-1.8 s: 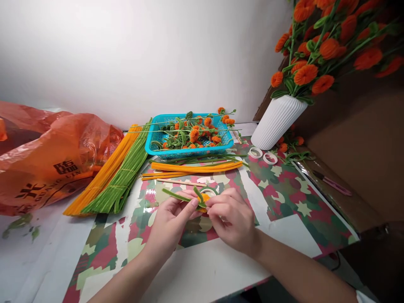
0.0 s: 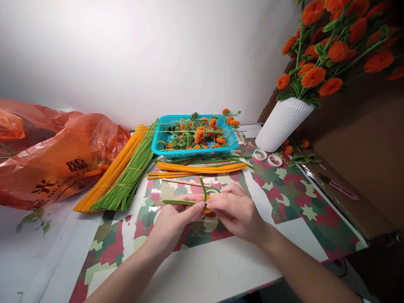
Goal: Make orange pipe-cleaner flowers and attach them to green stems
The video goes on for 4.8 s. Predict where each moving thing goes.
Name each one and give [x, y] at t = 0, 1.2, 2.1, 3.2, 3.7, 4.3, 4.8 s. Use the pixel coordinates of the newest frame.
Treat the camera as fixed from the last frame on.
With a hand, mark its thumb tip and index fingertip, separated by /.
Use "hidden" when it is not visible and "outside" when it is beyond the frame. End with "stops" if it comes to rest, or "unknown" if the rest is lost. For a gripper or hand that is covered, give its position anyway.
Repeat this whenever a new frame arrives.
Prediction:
orange pipe-cleaner flower with green stem: [205, 206] [208, 198] [209, 193] [206, 196] [208, 194] [207, 197] [209, 202]
left hand: [205, 202]/[204, 204] [206, 197]/[203, 201] [211, 200]/[211, 205] [208, 201]/[206, 204] [208, 195]/[205, 187] [207, 199]/[202, 195] [212, 203]/[210, 195]
right hand: [217, 205]/[207, 211] [213, 202]/[211, 198] [218, 194]/[216, 200] [213, 193]/[209, 199] [214, 192]/[214, 200] [218, 193]/[217, 199] [217, 194]/[217, 201]

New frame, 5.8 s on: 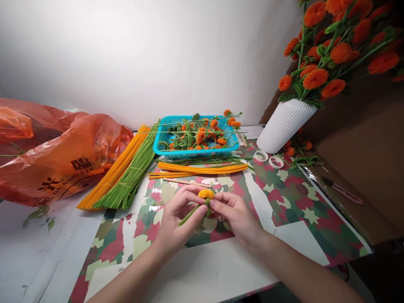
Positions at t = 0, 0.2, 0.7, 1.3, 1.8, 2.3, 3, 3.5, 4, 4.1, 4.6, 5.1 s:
orange pipe-cleaner flower with green stem: [206, 198] [209, 197] [206, 206] [204, 202] [209, 213] [204, 210] [204, 211] [205, 210] [207, 211] [208, 208] [207, 203] [207, 208]
left hand: [205, 206]/[206, 207] [193, 198]/[205, 202] [205, 206]/[210, 199] [202, 196]/[204, 190] [208, 213]/[213, 207] [203, 203]/[204, 211] [206, 204]/[210, 212] [205, 201]/[209, 205] [207, 211]/[214, 214] [208, 210]/[213, 215] [205, 205]/[202, 212] [206, 213]/[199, 224]
right hand: [209, 199]/[209, 206] [211, 198]/[215, 207] [209, 209]/[214, 215] [210, 212]/[211, 206] [212, 206]/[210, 208] [211, 215]/[205, 221] [208, 215]/[205, 223] [210, 212]/[207, 219] [212, 212]/[209, 221] [212, 211]/[209, 220] [217, 204]/[214, 211] [222, 214]/[222, 232]

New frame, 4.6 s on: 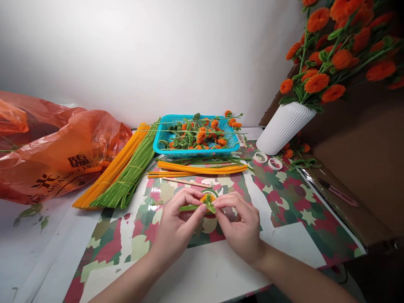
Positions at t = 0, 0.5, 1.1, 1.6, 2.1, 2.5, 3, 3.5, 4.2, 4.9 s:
orange pipe-cleaner flower with green stem: [208, 203] [209, 208] [210, 205] [206, 203] [208, 210] [209, 215] [208, 216] [208, 210] [208, 207] [210, 201]
left hand: [206, 205]/[203, 212] [207, 213]/[200, 224] [202, 212]/[209, 221] [206, 202]/[204, 209] [205, 206]/[210, 201] [207, 217]/[211, 220] [207, 206]/[207, 213] [196, 199]/[199, 209] [204, 212]/[204, 224] [210, 207]/[203, 201]
right hand: [218, 205]/[215, 211] [223, 214]/[224, 232] [212, 208]/[227, 208] [216, 203]/[208, 202] [217, 204]/[211, 210] [212, 211]/[212, 215] [217, 207]/[214, 214] [217, 202]/[214, 209] [213, 203]/[214, 212] [214, 197]/[217, 210]

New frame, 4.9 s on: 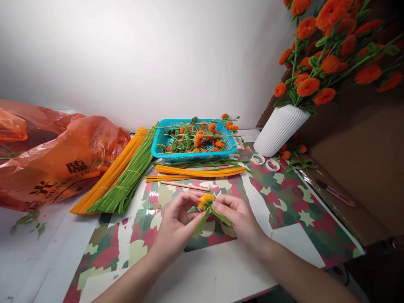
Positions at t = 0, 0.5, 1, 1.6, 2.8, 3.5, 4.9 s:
orange pipe-cleaner flower with green stem: [207, 205] [205, 208] [207, 219] [203, 219] [202, 214] [204, 208] [203, 204]
left hand: [207, 211]/[201, 204] [205, 204]/[207, 200] [210, 210]/[212, 210] [205, 208]/[204, 210] [202, 205]/[206, 210] [202, 207]/[207, 210] [203, 203]/[198, 212]
right hand: [211, 200]/[214, 213] [212, 206]/[211, 205] [211, 203]/[208, 195] [212, 210]/[214, 221] [209, 214]/[211, 215] [215, 210]/[206, 217] [217, 206]/[207, 211]

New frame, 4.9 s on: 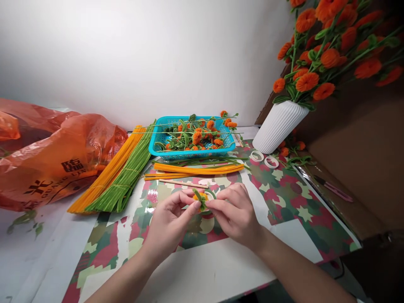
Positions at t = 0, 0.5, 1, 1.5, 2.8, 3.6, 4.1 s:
orange pipe-cleaner flower with green stem: [201, 201] [205, 205] [202, 203] [202, 201] [203, 209] stops
left hand: [201, 200]/[196, 209] [196, 213]/[206, 214] [203, 201]/[197, 207] [195, 211]/[202, 216] [206, 206]/[211, 201] [207, 212]/[208, 209] [205, 207]/[206, 209]
right hand: [216, 203]/[206, 208] [205, 206]/[211, 212] [211, 203]/[207, 204] [209, 196]/[208, 210] [209, 212]/[203, 208] [206, 204]/[208, 218] [207, 217]/[207, 205]

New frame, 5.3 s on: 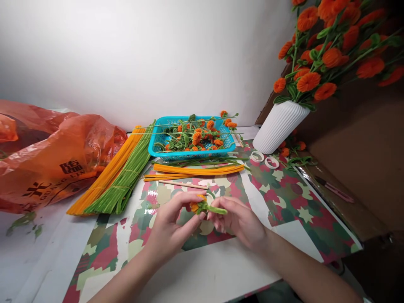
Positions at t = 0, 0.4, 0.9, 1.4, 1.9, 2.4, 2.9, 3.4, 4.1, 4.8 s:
left hand: [200, 213]/[203, 201] [200, 207]/[201, 206] [200, 212]/[204, 204] [200, 206]/[202, 192] [203, 206]/[204, 199] [203, 205]/[204, 208] [203, 207]/[205, 209] [198, 206]/[199, 203] [204, 212]/[206, 216] [203, 206]/[201, 203]
right hand: [216, 200]/[211, 219] [211, 207]/[212, 215] [211, 207]/[216, 219] [212, 203]/[210, 210] [210, 209]/[209, 214] [209, 211]/[207, 217] [208, 213]/[207, 220] [210, 204]/[210, 212] [212, 208]/[215, 220] [210, 204]/[216, 217]

